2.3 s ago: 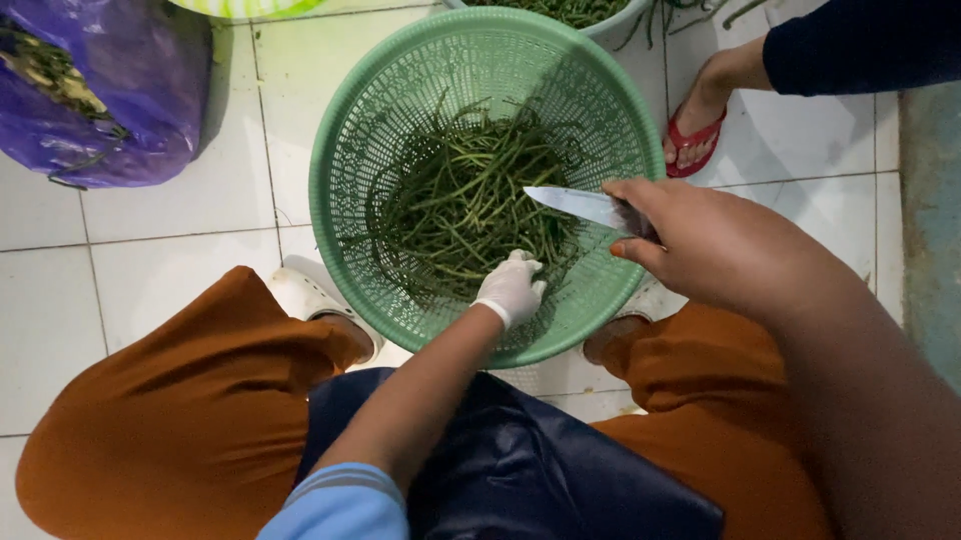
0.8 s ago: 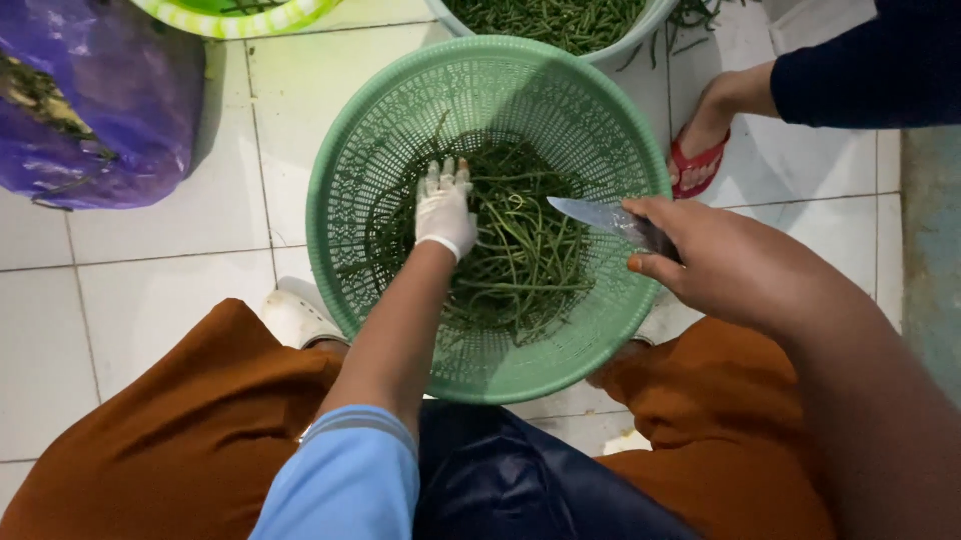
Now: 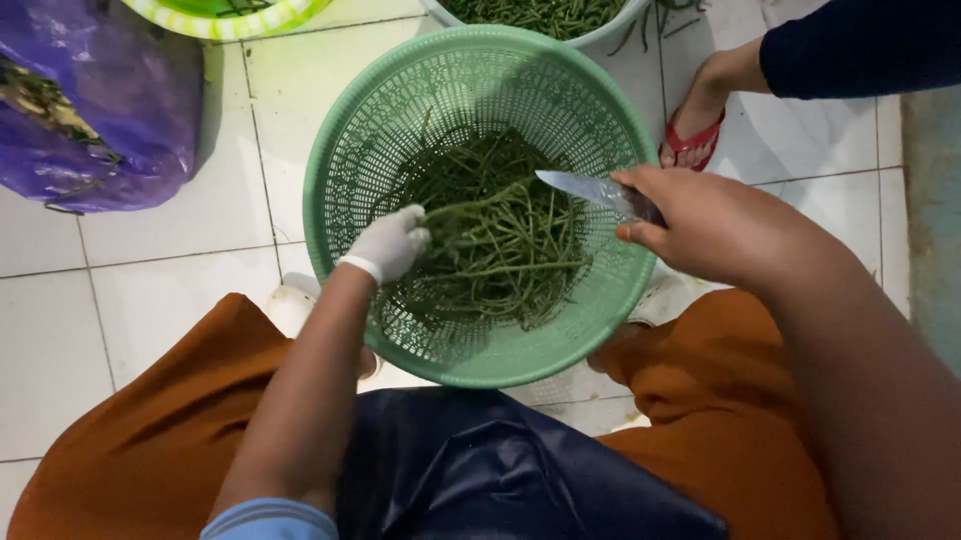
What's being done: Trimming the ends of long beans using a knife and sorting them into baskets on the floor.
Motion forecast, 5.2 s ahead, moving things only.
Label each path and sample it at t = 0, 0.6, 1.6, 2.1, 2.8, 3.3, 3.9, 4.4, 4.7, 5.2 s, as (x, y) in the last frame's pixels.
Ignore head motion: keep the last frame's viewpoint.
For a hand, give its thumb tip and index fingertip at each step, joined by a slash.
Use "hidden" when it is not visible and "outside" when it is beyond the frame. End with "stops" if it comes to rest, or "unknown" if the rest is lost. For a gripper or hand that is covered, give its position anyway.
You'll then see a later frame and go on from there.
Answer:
loose heap of long beans: (493, 228) (479, 242) (474, 227) (477, 226) (490, 218) (475, 203) (473, 197) (472, 199) (474, 203) (512, 244)
left hand: (422, 232)/(426, 224) (410, 212)/(431, 224) (506, 335)/(512, 292) (526, 321)/(513, 284) (485, 213)/(475, 203) (500, 277)/(506, 274) (492, 278)/(515, 241) (493, 264)/(509, 244) (487, 280)/(508, 262) (539, 280)/(545, 266)

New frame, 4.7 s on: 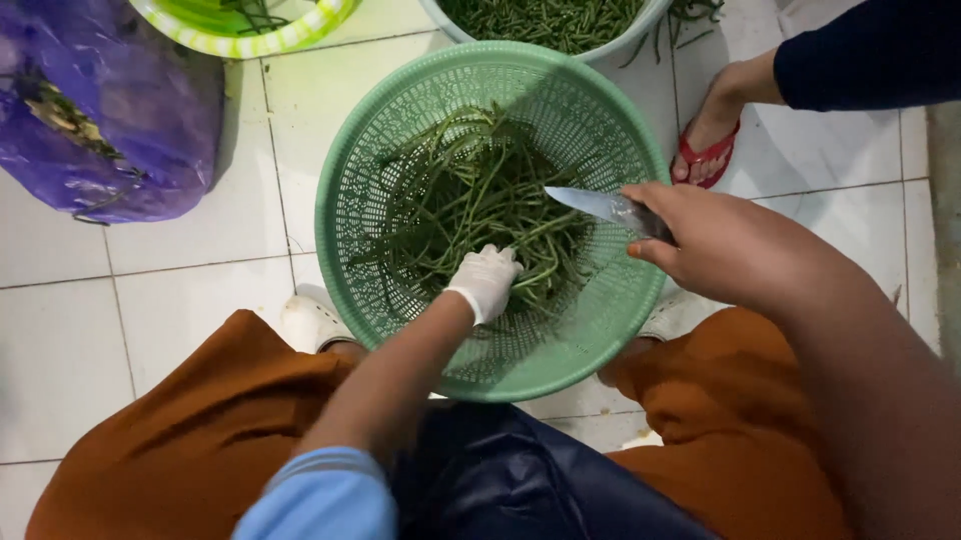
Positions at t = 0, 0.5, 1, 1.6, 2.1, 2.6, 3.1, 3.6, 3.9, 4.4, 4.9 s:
knife with green handle: (652, 222) (664, 218) (656, 223) (652, 225) (648, 228) (671, 220) (669, 223) (660, 226) (652, 230) (603, 255) (606, 232)
loose heap of long beans: (483, 213) (519, 256) (496, 226) (496, 226) (503, 238) (499, 222) (499, 222) (498, 231) (488, 268) stops
left hand: (496, 290)/(518, 272) (545, 294)/(552, 279) (420, 246)/(418, 218) (441, 236)/(440, 237) (458, 261)/(463, 253) (455, 279)/(428, 241) (528, 268)/(556, 242) (460, 285)/(475, 284) (444, 353)/(472, 303) (80, 522)/(55, 504) (117, 514)/(91, 523)
right hand: (633, 251)/(626, 190) (643, 251)/(636, 181) (637, 253)/(630, 191) (632, 255)/(626, 194) (629, 259)/(621, 195) (650, 253)/(642, 185) (649, 250)/(643, 195) (639, 253)/(643, 206) (633, 260)/(634, 208) (594, 285)/(599, 260) (591, 260)/(596, 222)

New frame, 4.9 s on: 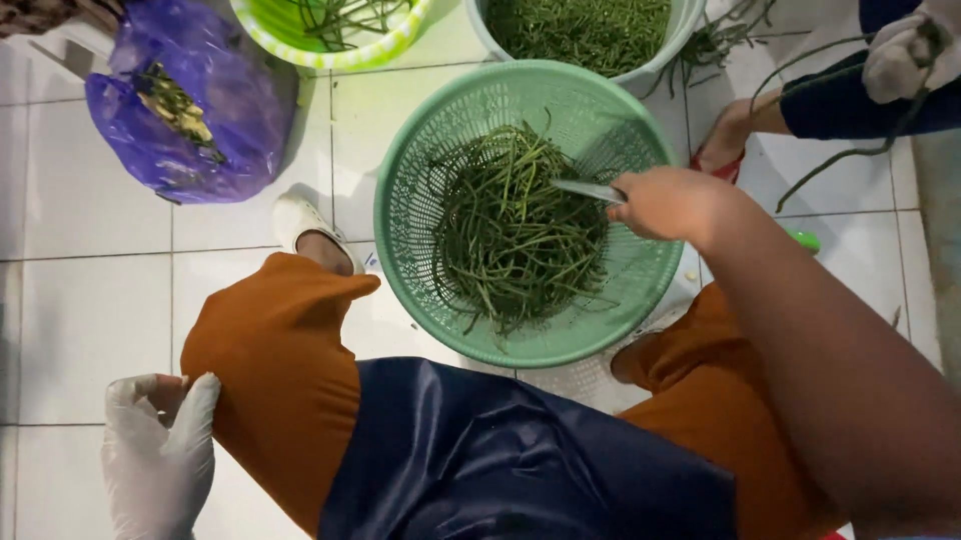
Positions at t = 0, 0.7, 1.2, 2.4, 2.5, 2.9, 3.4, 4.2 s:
knife with green handle: (625, 197) (633, 188) (641, 200) (656, 205) (655, 201) (570, 173) (604, 112) (557, 146)
single long bean: hidden hidden hidden hidden (536, 242) (522, 204) (492, 132) (472, 102)
left hand: (206, 379)/(180, 389) (228, 357)/(215, 377) (206, 401)/(188, 418) (515, 274)/(518, 277) (534, 253)/(529, 260) (519, 221)/(523, 223) (462, 201)/(466, 202) (459, 169)/(477, 164)
right hand: (611, 216)/(616, 192) (605, 200)/(620, 197) (620, 213)/(636, 205) (637, 221)/(640, 184) (631, 216)/(632, 189) (543, 192)/(544, 189) (554, 120)/(564, 135) (516, 153)/(518, 162)

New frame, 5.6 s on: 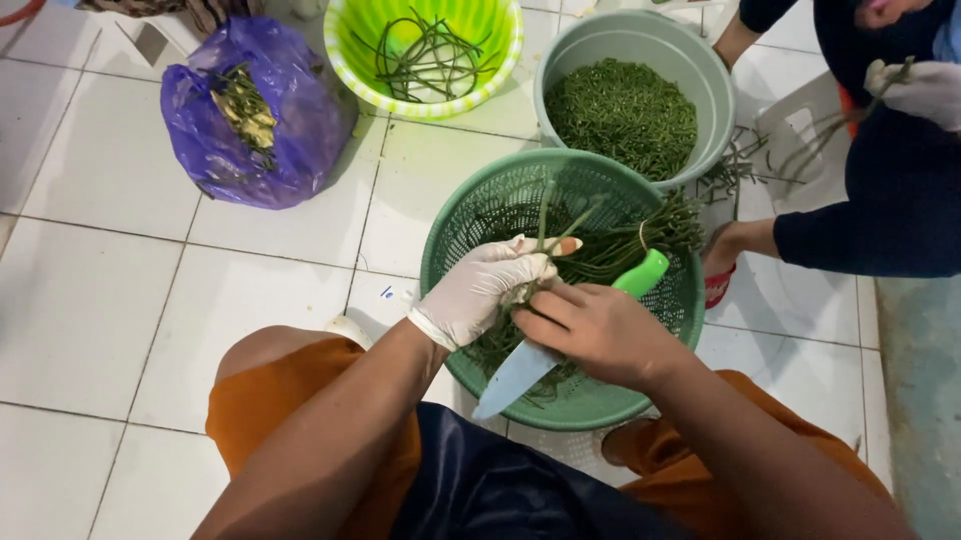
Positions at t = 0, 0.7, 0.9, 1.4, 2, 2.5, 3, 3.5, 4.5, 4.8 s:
knife with green handle: (571, 327) (591, 237) (599, 236) (600, 238) (674, 246) (744, 230) (706, 255) (673, 262) (683, 309) (687, 308)
single long bean: (541, 258) (545, 252) (554, 257) (563, 278) (483, 140) hidden hidden hidden hidden hidden
large bundle of long beans: (616, 252) (616, 252) (616, 252) (616, 252) (616, 252) (616, 252) (614, 241) (615, 249) (604, 291) (603, 288)
left hand: (547, 255)/(563, 247) (552, 266)/(561, 262) (557, 274)/(564, 272) (561, 297)/(562, 302) (500, 159)/(505, 150) (567, 200)/(566, 191) (616, 274)/(606, 258) (635, 300)/(627, 291) (625, 333)/(624, 326) (611, 328)/(610, 321)
right hand: (536, 326)/(513, 313) (611, 234)/(581, 233) (615, 228)/(587, 244) (610, 225)/(581, 246) (677, 235)/(666, 269) (749, 226)/(733, 244) (691, 267)/(701, 268) (659, 260)/(669, 254) (672, 290)/(679, 287) (675, 293)/(683, 289)

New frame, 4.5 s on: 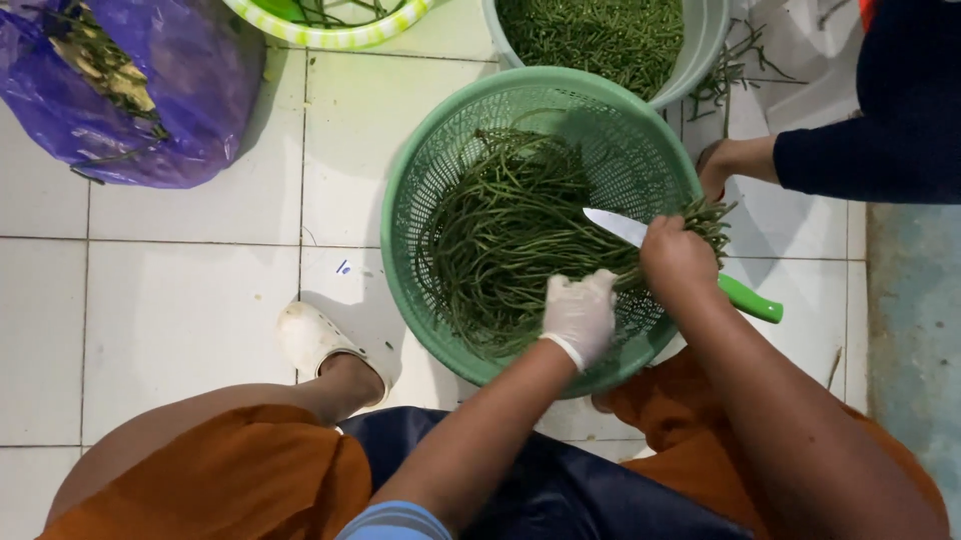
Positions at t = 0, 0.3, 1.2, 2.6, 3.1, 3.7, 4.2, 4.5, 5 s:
knife with green handle: (673, 258) (678, 258) (677, 254) (761, 250) (759, 254) (751, 258) (792, 247) (785, 249) (806, 241)
large bundle of long beans: (586, 255) (583, 249) (589, 246) (595, 238) (596, 238) (596, 238) (590, 258) stops
left hand: (611, 295)/(609, 285) (595, 288)/(593, 279) (632, 272)/(612, 265) (654, 260)/(641, 258) (648, 259)/(638, 266) (649, 263)/(640, 263) (580, 287)/(571, 255) (602, 293)/(588, 273) (584, 297)/(589, 305)
right hand: (660, 238)/(668, 233) (665, 242)/(673, 236) (664, 246)/(670, 242) (722, 238)/(716, 246) (725, 248)/(722, 263) (719, 250)/(718, 267) (767, 238)/(748, 239) (751, 240)/(738, 233) (772, 231)/(759, 238)

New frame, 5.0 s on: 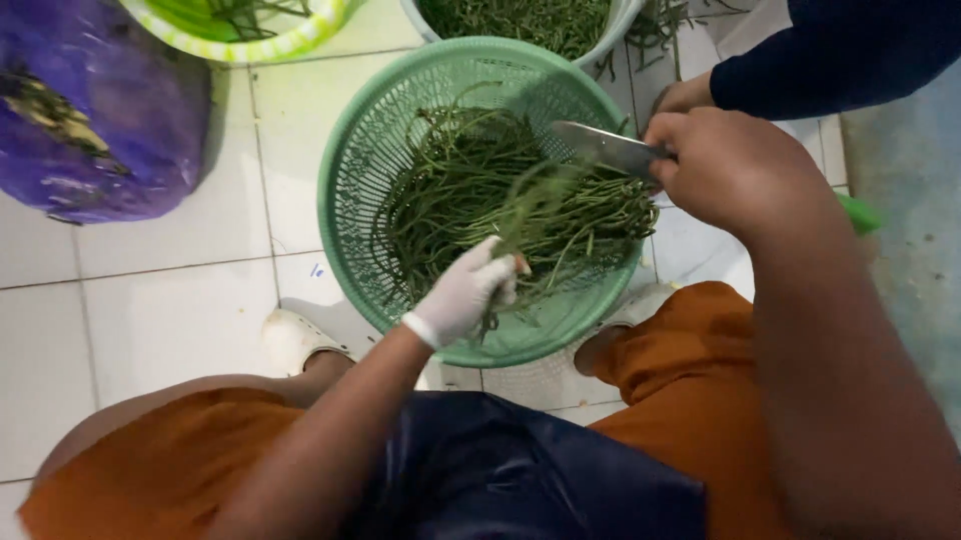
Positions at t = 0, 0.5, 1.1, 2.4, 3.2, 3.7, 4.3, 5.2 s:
knife with green handle: (691, 166) (538, 183) (465, 160) (503, 138) (513, 125) (494, 135) (445, 196) (476, 142)
small handful of long beans: (514, 233) (353, 201) (400, 190) (385, 216) (420, 210) (429, 227) (383, 213) (384, 208)
left hand: (511, 261)/(519, 268) (381, 221)/(393, 211) (423, 234)/(438, 205) (397, 237)/(416, 248) (433, 249)/(460, 244) (438, 251)/(461, 237) (391, 214)/(409, 204) (395, 224)/(401, 208)
right hand: (655, 162)/(650, 172) (515, 197)/(502, 181) (418, 185)/(421, 174) (472, 148)/(465, 140) (456, 137)/(457, 132) (446, 151)/(433, 154) (396, 205)/(394, 175) (430, 144)/(422, 142)

